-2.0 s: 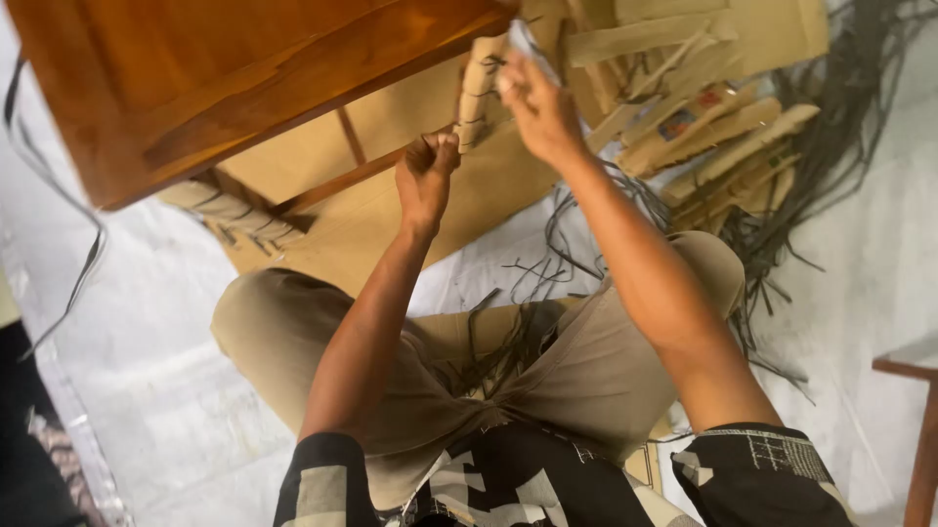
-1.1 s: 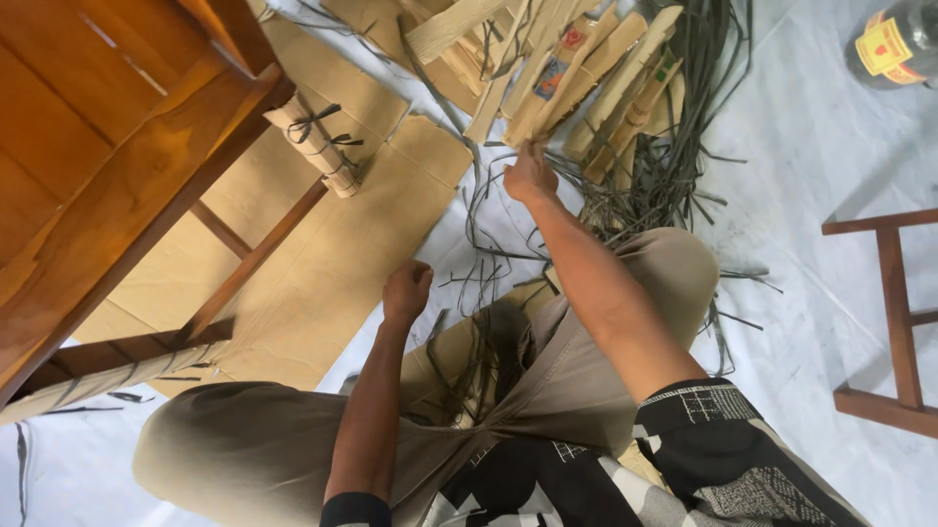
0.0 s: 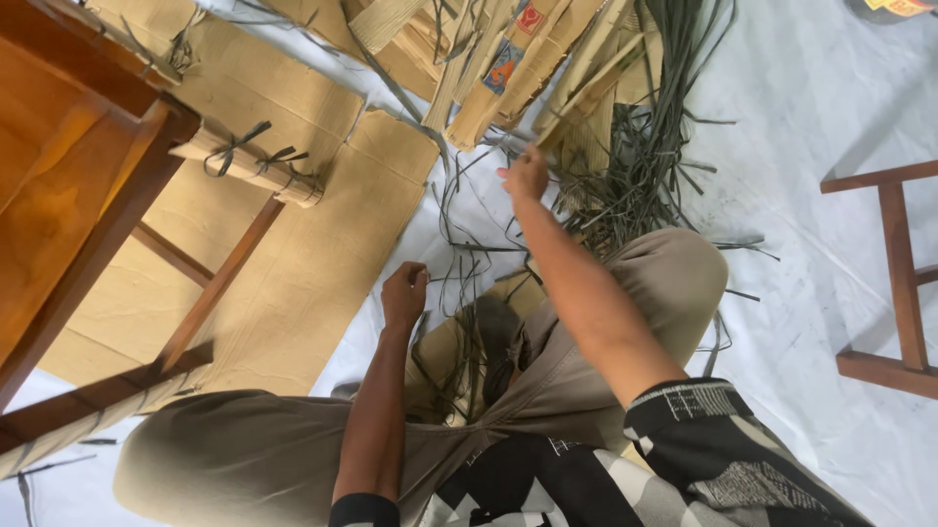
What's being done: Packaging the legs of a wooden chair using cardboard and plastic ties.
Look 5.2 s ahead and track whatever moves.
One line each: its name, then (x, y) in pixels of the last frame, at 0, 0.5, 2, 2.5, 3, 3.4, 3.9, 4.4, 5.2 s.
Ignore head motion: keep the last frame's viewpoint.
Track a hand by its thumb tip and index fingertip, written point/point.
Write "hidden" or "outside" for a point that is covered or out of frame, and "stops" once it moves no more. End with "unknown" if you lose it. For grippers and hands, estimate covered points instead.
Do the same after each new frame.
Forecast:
long folded cardboard strip: (580, 70) (445, 211) (265, 260) (260, 252) (260, 248) (273, 245) (270, 242) (296, 251) (296, 251)
left hand: (423, 275)/(424, 270) (391, 264)/(390, 265) (243, 336)/(220, 334) (248, 330)/(200, 318) (240, 324)/(197, 305) (254, 315)/(232, 305) (258, 300)/(203, 294) (375, 253)/(373, 246) (503, 277)/(507, 272)
right hand: (525, 154)/(527, 144) (406, 276)/(407, 273) (267, 245)/(284, 241) (253, 243)/(272, 243) (253, 231)/(272, 236) (273, 187)/(296, 199) (295, 201)/(316, 213) (375, 222)/(385, 220) (525, 272)/(524, 266)

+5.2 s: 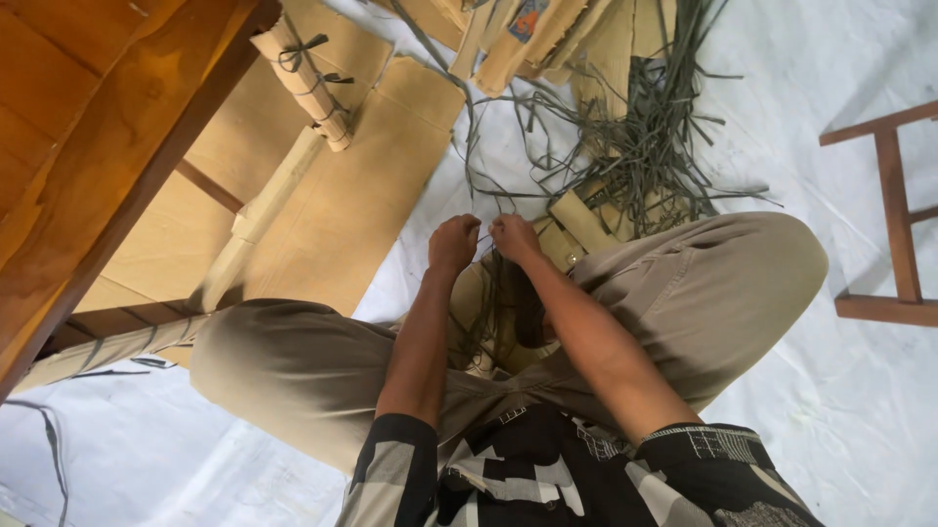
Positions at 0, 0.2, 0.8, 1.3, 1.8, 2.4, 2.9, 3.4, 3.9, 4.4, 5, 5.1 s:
short black plastic tie: hidden hidden hidden hidden (592, 139) (446, 167) (407, 182) (401, 153) (380, 102) (351, 163) (343, 171) (343, 172)
left hand: (474, 229)/(478, 226) (485, 233)/(484, 228) (488, 229)/(488, 223) (488, 224)/(490, 219) (480, 222)/(482, 217) (450, 180)/(451, 177) (414, 194)/(408, 195) (418, 218)/(412, 214) (385, 204)/(345, 204) (359, 161)/(364, 166) (320, 162)/(331, 166) (317, 163)/(328, 166)
right hand: (496, 227)/(495, 223) (515, 231)/(512, 224) (572, 202)/(579, 193) (605, 149)/(609, 133) (582, 154)/(586, 142) (470, 193)/(458, 186) (425, 192)/(421, 180) (394, 104)/(394, 106) (371, 81)/(375, 74) (350, 121)/(349, 118) (366, 181)/(373, 182) (371, 186)/(378, 187)

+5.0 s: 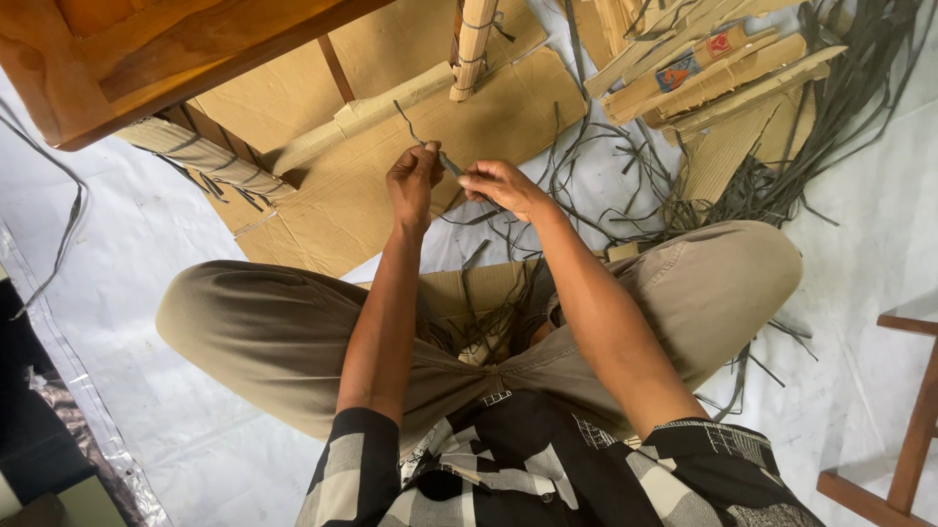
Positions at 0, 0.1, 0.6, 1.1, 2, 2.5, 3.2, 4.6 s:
short black plastic tie: (446, 161) (444, 162) (446, 165) (381, 152) (390, 159) (468, 175) (473, 183) (483, 190)
left hand: (431, 144)/(438, 152) (429, 143)/(435, 151) (436, 150)/(437, 162) (364, 141)/(368, 151) (388, 153)/(394, 149) (472, 171)/(475, 168) (471, 183)/(471, 173) (423, 107)/(413, 57)
right hand: (459, 179)/(464, 183) (460, 186)/(464, 190) (458, 190)/(464, 191) (505, 212)/(507, 216) (539, 171)/(536, 174) (471, 186)/(474, 176) (480, 194)/(480, 186) (477, 180)/(476, 179)

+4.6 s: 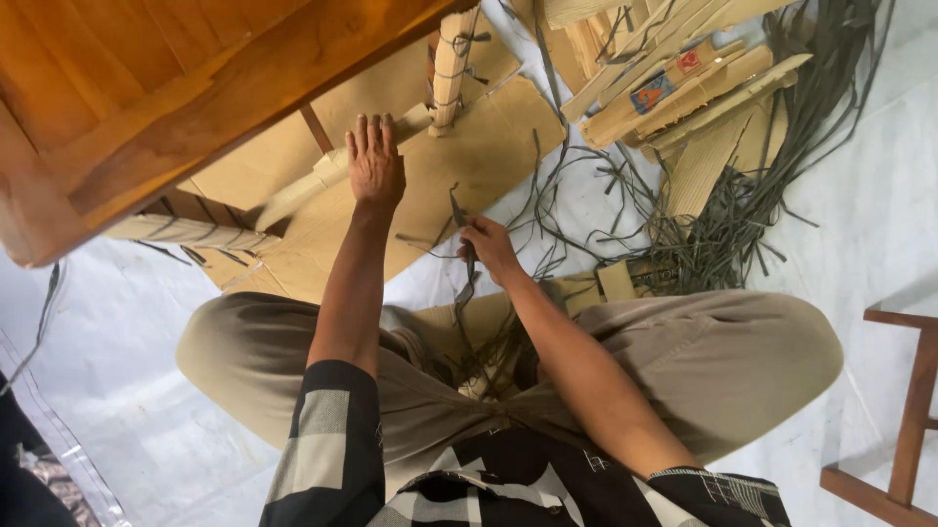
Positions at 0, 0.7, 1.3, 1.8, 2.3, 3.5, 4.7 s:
short black plastic tie: (466, 237) (436, 186) (419, 165) (422, 171) (422, 165) (421, 168) (410, 169)
left hand: (400, 161)/(385, 116) (419, 162)/(398, 152) (393, 132)/(394, 115) (393, 153)/(390, 145) (395, 166)/(394, 163) (407, 172)/(409, 162) (346, 179)/(348, 165)
right hand: (460, 229)/(459, 227) (437, 190)/(438, 185) (423, 172)/(420, 161) (424, 179)/(424, 182) (419, 142)/(414, 150) (424, 148)/(419, 155) (415, 173)/(423, 165)

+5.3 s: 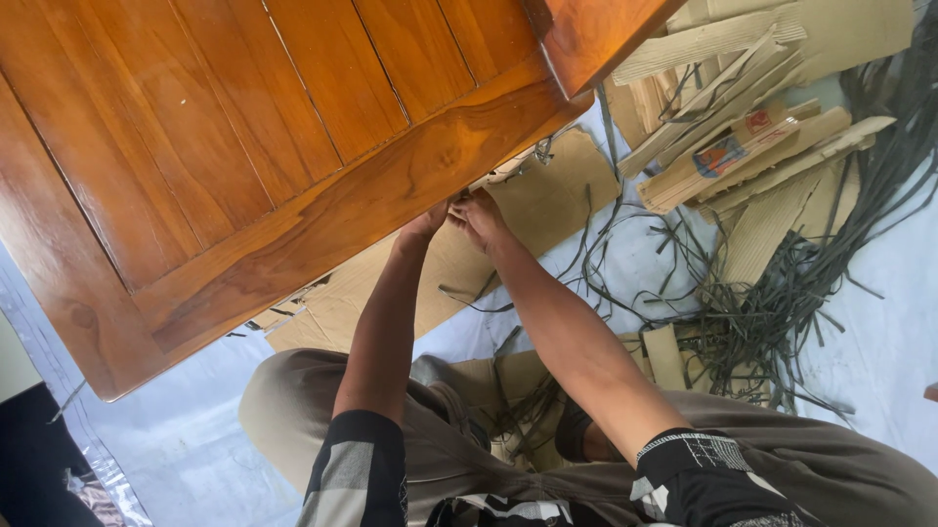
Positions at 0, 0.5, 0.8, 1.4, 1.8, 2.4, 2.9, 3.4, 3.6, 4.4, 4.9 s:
short black plastic tie: (453, 203) (467, 189) (466, 188) (463, 191) (464, 187) (460, 191) (462, 193) (453, 192) (458, 184) stops
left hand: (440, 186)/(442, 175) (446, 179)/(450, 175) (446, 177)/(446, 171) (429, 183)/(425, 177) (457, 181)/(458, 181) (433, 178)/(430, 169) (449, 178)/(437, 188) (460, 190)/(453, 183) (450, 192)/(454, 186) (456, 185)/(447, 183) (462, 187)/(456, 182)
right hand: (453, 204)/(459, 186) (471, 202)/(472, 202) (474, 202)/(476, 205) (475, 211)/(474, 216) (467, 204)/(461, 195) (470, 217)/(468, 215) (477, 218)/(478, 217) (461, 200)/(457, 199) (463, 190)/(463, 189) (455, 196)/(456, 191) (463, 187)/(467, 189)

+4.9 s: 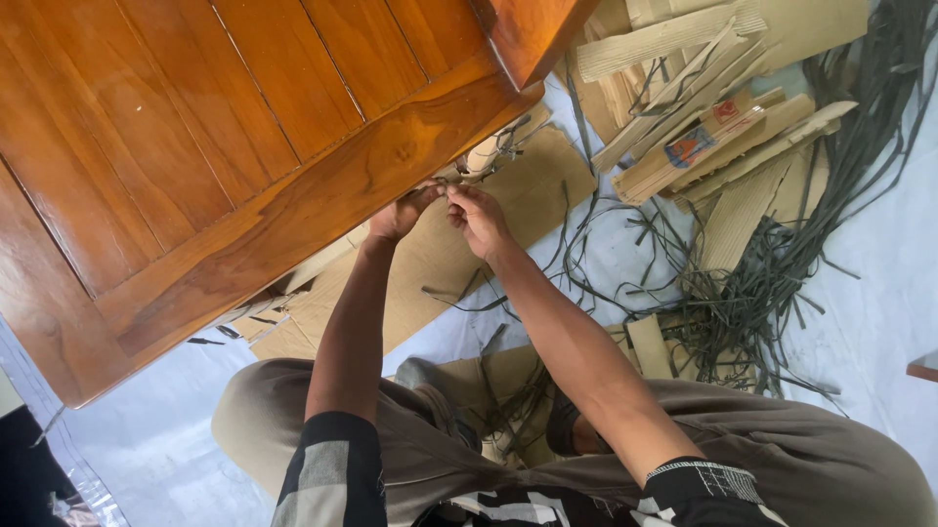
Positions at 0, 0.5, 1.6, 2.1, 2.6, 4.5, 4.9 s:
left hand: (446, 189)/(439, 185) (390, 186)/(406, 171) (441, 183)/(435, 175) (436, 188)/(436, 178) (422, 173)/(431, 162) (433, 182)/(435, 178) (443, 183)/(435, 184)

